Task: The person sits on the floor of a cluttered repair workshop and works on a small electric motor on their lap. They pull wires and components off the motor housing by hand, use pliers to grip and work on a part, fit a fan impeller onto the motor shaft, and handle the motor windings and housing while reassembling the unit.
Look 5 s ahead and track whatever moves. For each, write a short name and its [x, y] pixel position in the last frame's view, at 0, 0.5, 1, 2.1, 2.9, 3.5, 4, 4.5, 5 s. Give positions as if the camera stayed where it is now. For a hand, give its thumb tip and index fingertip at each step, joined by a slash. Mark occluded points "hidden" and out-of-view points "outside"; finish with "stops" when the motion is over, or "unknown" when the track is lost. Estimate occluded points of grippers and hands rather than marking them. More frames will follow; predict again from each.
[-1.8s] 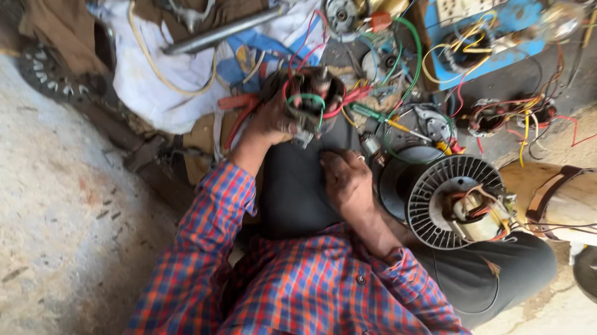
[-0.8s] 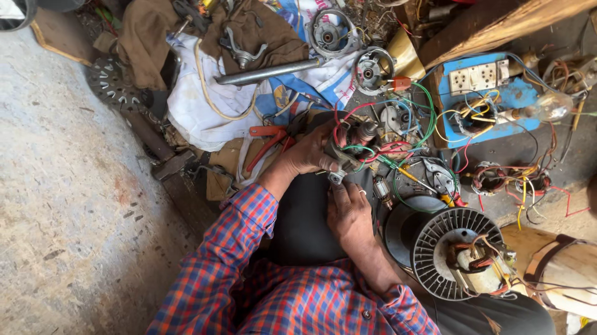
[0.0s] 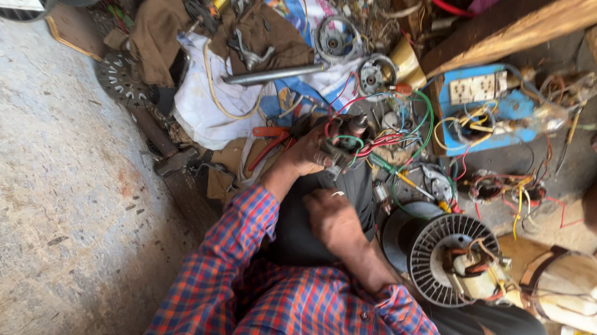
small motor body with colored wires: [345, 140] [248, 137] [242, 169] [241, 147] [237, 148] [208, 133] [212, 119] [221, 116] [260, 136]
metal end bracket with brush holders: hidden outside outside outside outside [389, 141] [437, 226] [420, 256] [467, 283]
arched metal bracket with blue clip: [333, 169] hidden hidden hidden hidden hidden hidden hidden [250, 176]
yellow armature with dark fan: hidden outside outside [236, 37] [283, 43] stops
left hand: [328, 166]/[355, 126] [238, 176]/[245, 118] [229, 178]/[243, 134] [225, 169]/[246, 128] [211, 162]/[228, 138] [197, 122]/[211, 111] [202, 124]/[206, 112] [212, 129]/[222, 99] [254, 148]/[266, 108]
right hand: [314, 211]/[307, 196] [264, 180]/[266, 174] [303, 60]/[303, 54] [245, 9]/outside outside [405, 149]/[391, 114] [453, 238]/[442, 194] [429, 286]/[448, 239] [491, 304]/[469, 251]

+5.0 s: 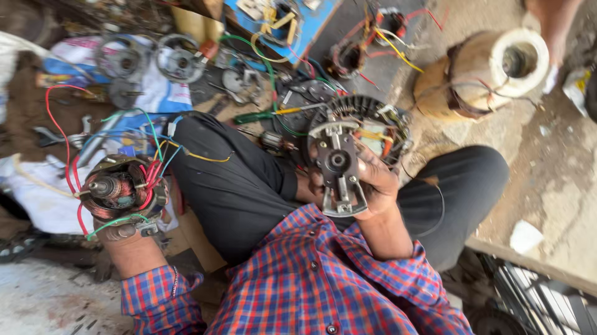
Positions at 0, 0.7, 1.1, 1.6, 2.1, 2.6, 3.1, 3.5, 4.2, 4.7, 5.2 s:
small motor body with colored wires: [124, 193] [213, 179] [226, 178] [243, 178] [253, 176] [250, 173] [254, 177] [265, 176] [289, 173] [304, 180] [319, 180]
metal end bracket with brush holders: [338, 166] [331, 173] [327, 144] [301, 165] [328, 132] [312, 147] [304, 161] [304, 161] [323, 157] [324, 167] hidden
left hand: [124, 207]/[108, 168] [215, 216]/[194, 154] [247, 205]/[206, 148] [267, 210]/[228, 149] [274, 208]/[239, 148] [274, 204]/[235, 144] [281, 205]/[243, 147] [287, 199]/[253, 144] [292, 199]/[263, 146] [299, 204]/[277, 153] [343, 205]/[325, 171]
right hand: [361, 167]/[326, 137] [357, 173]/[343, 143] [339, 158]/[341, 126] [320, 179]/[321, 149] [341, 144]/[344, 122] [312, 170]/[330, 147] [314, 176]/[325, 151] [321, 168]/[326, 143] [337, 160]/[335, 142] [335, 164]/[322, 147] [341, 158]/[318, 157]

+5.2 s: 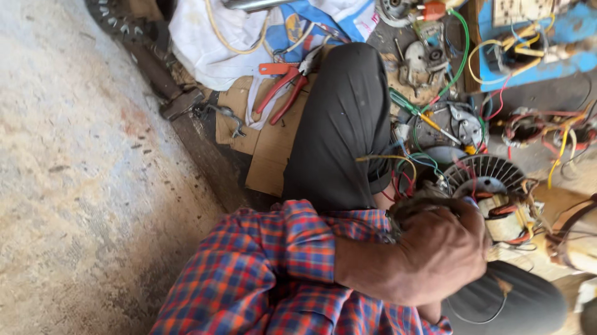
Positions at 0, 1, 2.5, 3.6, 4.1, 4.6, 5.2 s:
small motor body with colored wires: [424, 207] [442, 211] [417, 195] [434, 185] [425, 191] [418, 202] [414, 198]
metal end bracket with brush holders: hidden hidden [437, 225] [455, 215] [441, 215] [436, 216] [425, 207]
arched metal bracket with blue clip: hidden hidden [408, 158] [423, 153] [418, 160] [403, 171] [407, 173]
left hand: [451, 251]/[465, 214] [415, 249]/[479, 198] [397, 233]/[439, 134] [421, 220]/[454, 122] [413, 225]/[449, 134] [397, 236]/[442, 146] [397, 238]/[435, 148]
right hand: [447, 201]/[426, 183] [448, 227]/[423, 209] [408, 257]/[463, 216] [457, 236]/[472, 201] [436, 234]/[459, 202] [422, 239]/[459, 209] [418, 224]/[446, 199]

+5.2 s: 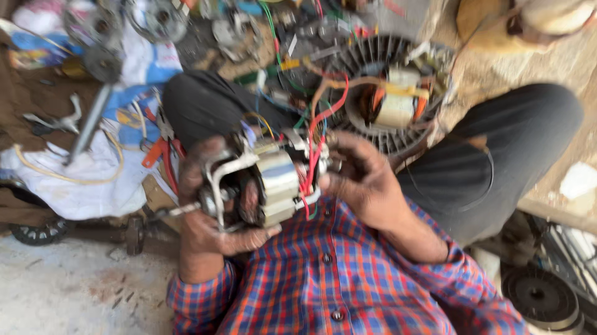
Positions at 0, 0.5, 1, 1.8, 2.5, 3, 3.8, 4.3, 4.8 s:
small motor body with colored wires: [275, 181] [271, 173] [267, 162] [303, 171] [280, 142] [274, 165] [282, 153] [282, 151] [276, 152]
metal end bracket with brush holders: [315, 163] [310, 154] [303, 151] hidden hidden hidden hidden hidden hidden
arched metal bracket with blue clip: [215, 194] [213, 180] [209, 170] [292, 180] [295, 138] [274, 163] [258, 159] [256, 165] [243, 175]
left hand: [271, 241]/[218, 149] [279, 229]/[220, 140] [278, 214]/[217, 132] [333, 202]/[272, 129] [312, 187]/[253, 98] [300, 224]/[256, 115] [271, 213]/[251, 131] [273, 204]/[260, 133] [272, 200]/[242, 130]
right hand: [324, 181]/[326, 138] [321, 175]/[326, 144] [315, 168]/[312, 135] [322, 167]/[297, 121] [328, 124]/[291, 134] [306, 152]/[268, 135] [275, 157]/[277, 131] [270, 161]/[275, 130] [269, 162]/[274, 131]

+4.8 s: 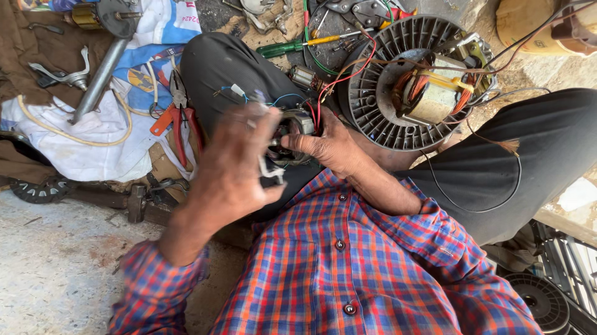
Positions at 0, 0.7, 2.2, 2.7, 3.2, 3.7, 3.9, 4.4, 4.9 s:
small motor body with colored wires: [294, 133] [304, 137] [327, 135] stops
arched metal bracket with blue clip: [264, 154] [215, 111] [199, 100] stops
steel armature with tan fan: hidden hidden hidden hidden hidden [132, 8] [218, 89] [223, 123] [211, 78]
left hand: [288, 182]/[272, 106] [260, 141]/[207, 78] outside unknown
right hand: [287, 142]/[293, 111] [306, 141]/[309, 110] unknown

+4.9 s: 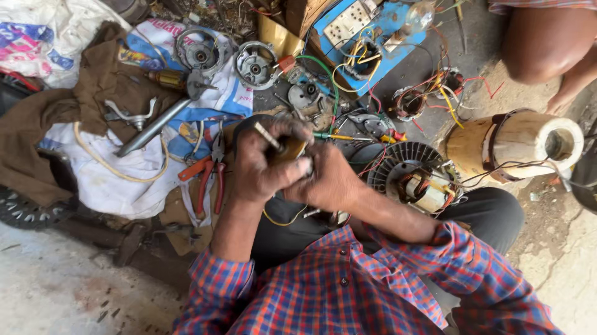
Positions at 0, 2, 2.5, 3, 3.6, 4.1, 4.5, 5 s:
steel armature with tan fan: [292, 152] hidden hidden [236, 118] [290, 200] [345, 172] [339, 184] [339, 188]
left hand: [299, 164]/[302, 141] [252, 115]/[251, 115] unknown
right hand: [290, 188]/[290, 168] [254, 136]/[262, 122] unknown

